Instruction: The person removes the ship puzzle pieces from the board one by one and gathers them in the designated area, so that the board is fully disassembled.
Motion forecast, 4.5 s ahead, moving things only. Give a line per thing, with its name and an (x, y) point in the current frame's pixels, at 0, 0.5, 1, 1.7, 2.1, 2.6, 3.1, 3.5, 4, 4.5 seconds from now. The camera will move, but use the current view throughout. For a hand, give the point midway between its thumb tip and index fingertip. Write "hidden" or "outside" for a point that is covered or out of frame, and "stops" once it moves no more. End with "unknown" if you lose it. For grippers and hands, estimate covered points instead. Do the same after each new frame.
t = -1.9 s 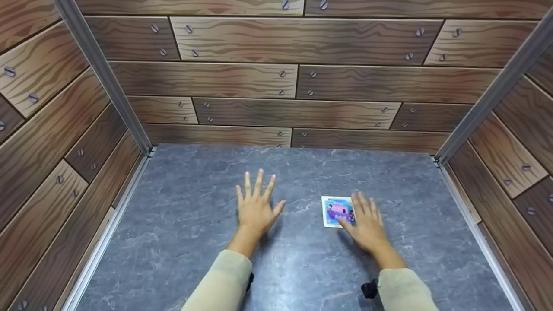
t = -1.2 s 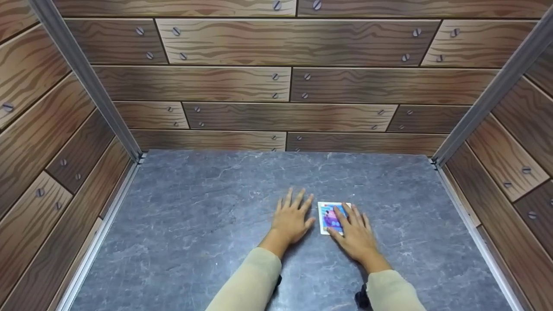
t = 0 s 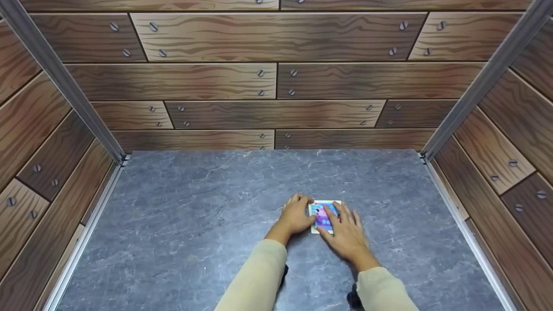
blue, white and red corner puzzle piece: (315, 208) (315, 209) (315, 209) (315, 209) (314, 209) (310, 211) (276, 212) (262, 214) stops
left hand: (321, 212) (321, 214) (320, 211) (320, 211) (319, 210) (314, 214) (283, 214) (269, 216) stops

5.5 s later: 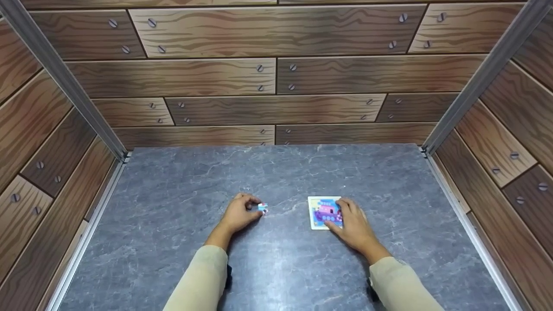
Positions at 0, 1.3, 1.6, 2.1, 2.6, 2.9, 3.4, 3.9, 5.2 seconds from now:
blue puzzle piece with pink edge: (326, 203) (326, 203) (326, 203) (326, 203) (325, 203) (325, 203) (326, 203) (325, 203) (285, 203)
left hand: (270, 210) (326, 209) (327, 210) (327, 210) (327, 209) (328, 206) (329, 207) (331, 205) (293, 204)

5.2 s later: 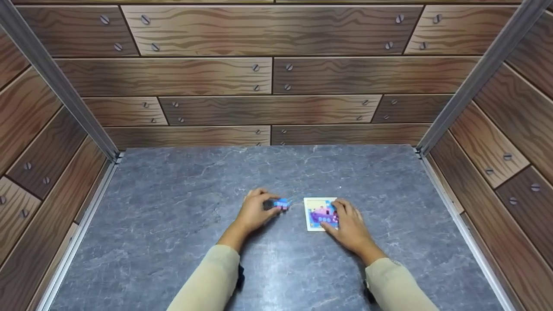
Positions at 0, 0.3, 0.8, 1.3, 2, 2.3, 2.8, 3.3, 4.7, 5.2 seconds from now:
left hand: (289, 205) (285, 211) (283, 212) (283, 212) (283, 211) (283, 211) (283, 212) (283, 212) (333, 212) (334, 212)

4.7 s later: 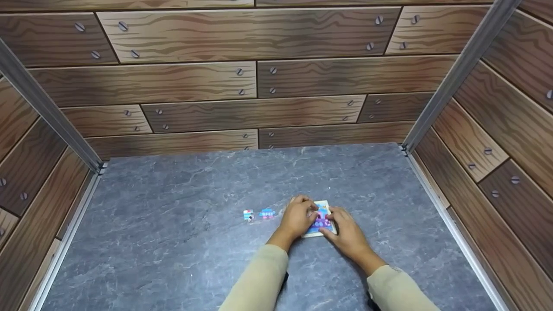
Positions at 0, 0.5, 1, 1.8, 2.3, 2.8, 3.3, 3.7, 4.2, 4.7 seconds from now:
light blue corner puzzle piece: (322, 207) (322, 207) (322, 207) (322, 207) (323, 206) (322, 204) (294, 200) (284, 210) stops
left hand: (324, 213) (324, 213) (326, 208) (329, 209) (326, 210) (324, 206) (300, 201) (291, 212) (287, 208) (250, 203)

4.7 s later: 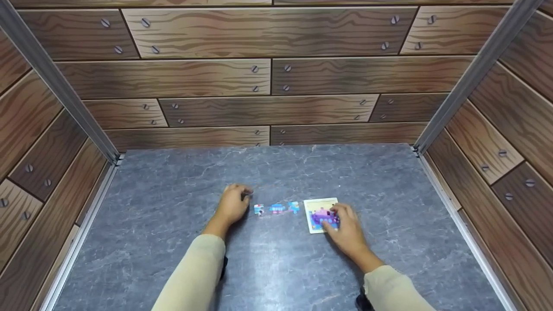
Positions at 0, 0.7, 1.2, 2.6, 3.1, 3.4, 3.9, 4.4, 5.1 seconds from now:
purple and pink puzzle piece: (315, 216) (315, 216) (315, 216) (315, 216) (315, 216) (315, 215) (314, 214) (314, 213) (274, 222)
left hand: (261, 198) (312, 214) (318, 217) (318, 219) (318, 219) (319, 218) (318, 217) (317, 216) (281, 223)

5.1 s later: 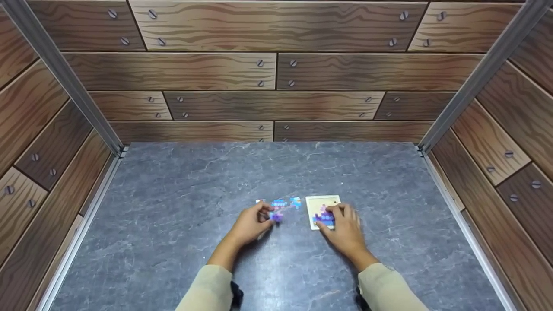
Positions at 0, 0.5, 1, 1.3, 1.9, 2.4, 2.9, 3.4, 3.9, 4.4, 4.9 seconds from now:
purple and pink puzzle piece: (276, 217) (264, 220) stops
left hand: (282, 219) (268, 222) (268, 222) (268, 223) (268, 222) (268, 223) (267, 222) (312, 211) (326, 212) stops

